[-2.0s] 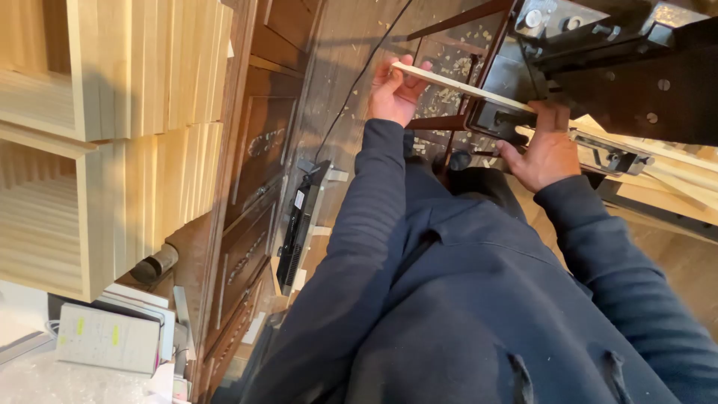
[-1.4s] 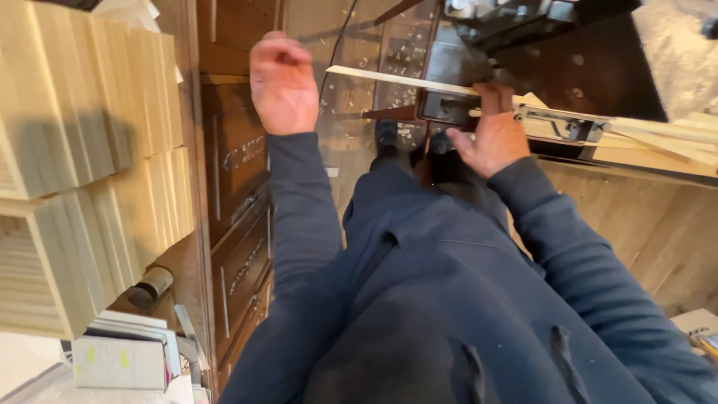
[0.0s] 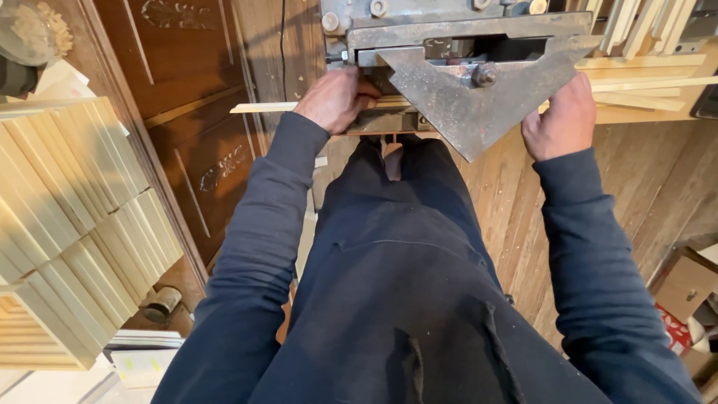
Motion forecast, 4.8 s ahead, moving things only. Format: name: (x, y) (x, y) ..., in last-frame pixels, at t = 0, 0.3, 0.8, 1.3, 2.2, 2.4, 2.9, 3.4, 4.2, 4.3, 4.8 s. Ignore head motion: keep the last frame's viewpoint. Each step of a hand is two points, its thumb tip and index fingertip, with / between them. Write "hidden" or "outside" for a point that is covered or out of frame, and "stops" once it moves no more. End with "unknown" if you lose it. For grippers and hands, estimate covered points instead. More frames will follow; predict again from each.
right hand: (534, 96)/(535, 78) (512, 86)/(514, 79) (513, 79)/(520, 84) (524, 89)/(527, 85) (491, 89)/(495, 79) (495, 85)/(498, 74) (486, 102)/(483, 84) (476, 110)/(478, 91) (479, 113)/(482, 96) (480, 111)/(483, 95) (478, 107)/(483, 91)

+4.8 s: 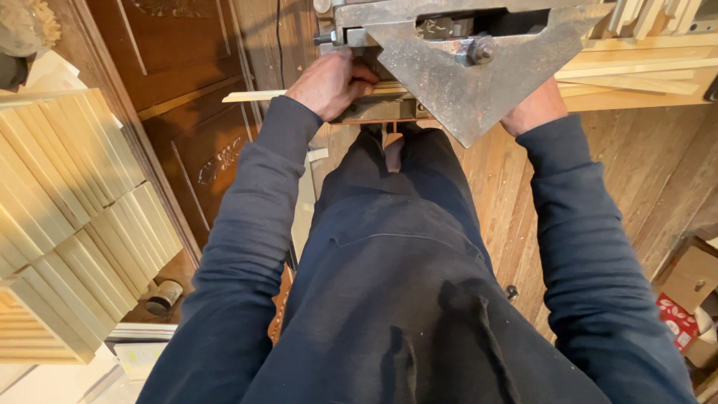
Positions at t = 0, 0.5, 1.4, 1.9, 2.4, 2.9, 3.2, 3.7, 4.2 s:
long thin pale wooden strip: (388, 89) (382, 91) (381, 89) (380, 89) (389, 88) (374, 88) (372, 89) (381, 87) (385, 90)
right hand: (485, 92)/(491, 74) (481, 95)/(485, 75) (484, 95)/(485, 78) (479, 94)/(478, 75) (457, 96)/(461, 74) (460, 100)/(470, 75) (451, 93)/(455, 67) (460, 97)/(467, 72) (476, 92)/(474, 68)

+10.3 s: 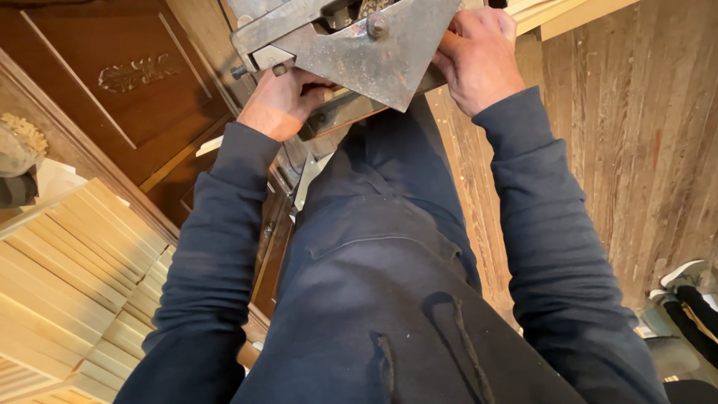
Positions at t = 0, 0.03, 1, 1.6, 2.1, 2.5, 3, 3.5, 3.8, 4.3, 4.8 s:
long thin pale wooden strip: (339, 93) (339, 93) (349, 90) (354, 89) (355, 101) (352, 91) (352, 96) (351, 96) (351, 105) stops
left hand: (326, 94)/(328, 80) (326, 94)/(328, 80) (324, 95)/(328, 89) (328, 98)/(331, 89) (327, 101)/(328, 92) (324, 100)/(324, 91) (324, 107)/(324, 97) (320, 108)/(323, 101) (323, 108)/(325, 102) (328, 110)/(328, 101) (329, 112)/(330, 104)
right hand: (437, 59)/(433, 48) (437, 59)/(433, 48) (445, 63)/(430, 45) (436, 74)/(429, 43) (434, 77)/(426, 51) (423, 72)/(422, 43) (435, 86)/(431, 53) (461, 57)/(453, 41) (444, 67)/(439, 41) (377, 124)/(387, 126) (373, 114)/(389, 119)

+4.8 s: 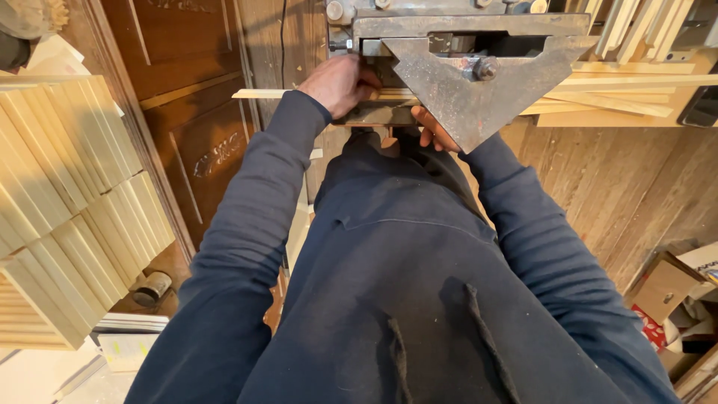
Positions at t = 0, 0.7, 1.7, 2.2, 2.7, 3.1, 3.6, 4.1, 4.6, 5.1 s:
long thin pale wooden strip: (395, 94) (393, 93) (408, 90) (403, 91) (402, 93) (405, 91) (401, 96) (378, 98) (381, 97) (404, 97)
left hand: (370, 92)/(372, 85) (370, 93)/(370, 86) (377, 85)/(373, 89) (381, 81)/(370, 88) (377, 88)/(377, 84) (380, 90)/(381, 82) (383, 94)/(383, 88) (375, 94)/(379, 87) (373, 90)/(379, 82) (380, 95)/(381, 87)
right hand: (413, 108)/(421, 119) (411, 107)/(417, 115) (512, 266)/(493, 246) unknown

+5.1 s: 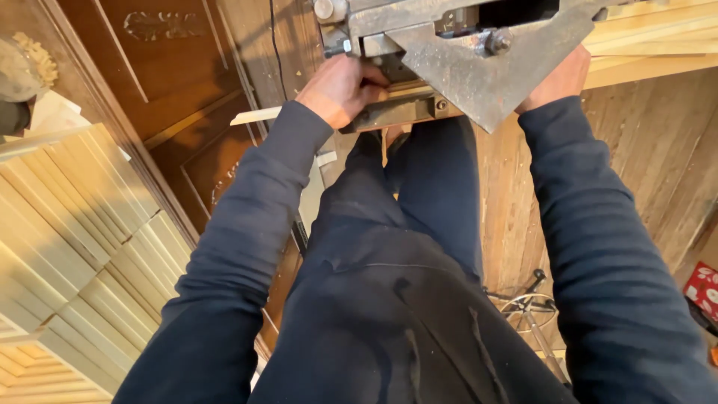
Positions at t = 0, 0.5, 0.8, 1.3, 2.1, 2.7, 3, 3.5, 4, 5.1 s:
long thin pale wooden strip: (408, 90) (410, 93) (411, 92) (408, 89) (406, 92) (396, 98) (417, 95) (661, 63) (687, 74) (687, 74)
short mitred wooden piece: hidden hidden hidden hidden hidden hidden (349, 108) (329, 163) (408, 180) (475, 236)
left hand: (382, 94)/(381, 84) (385, 93)/(382, 83) (385, 94)/(383, 84) (382, 92)/(381, 83) (382, 93)/(381, 86) (368, 100)/(366, 92) (346, 113)/(347, 100) (319, 136)/(337, 127) (404, 179)/(411, 160) (480, 235)/(479, 219)
right hand: (515, 53)/(521, 49) (509, 52)/(515, 33) (510, 53)/(515, 34) (507, 52)/(511, 43) (512, 49)/(520, 42) (509, 58)/(510, 49) (522, 62)/(535, 55) (527, 61)/(545, 34) (531, 98)/(522, 93) (492, 218)/(475, 201)

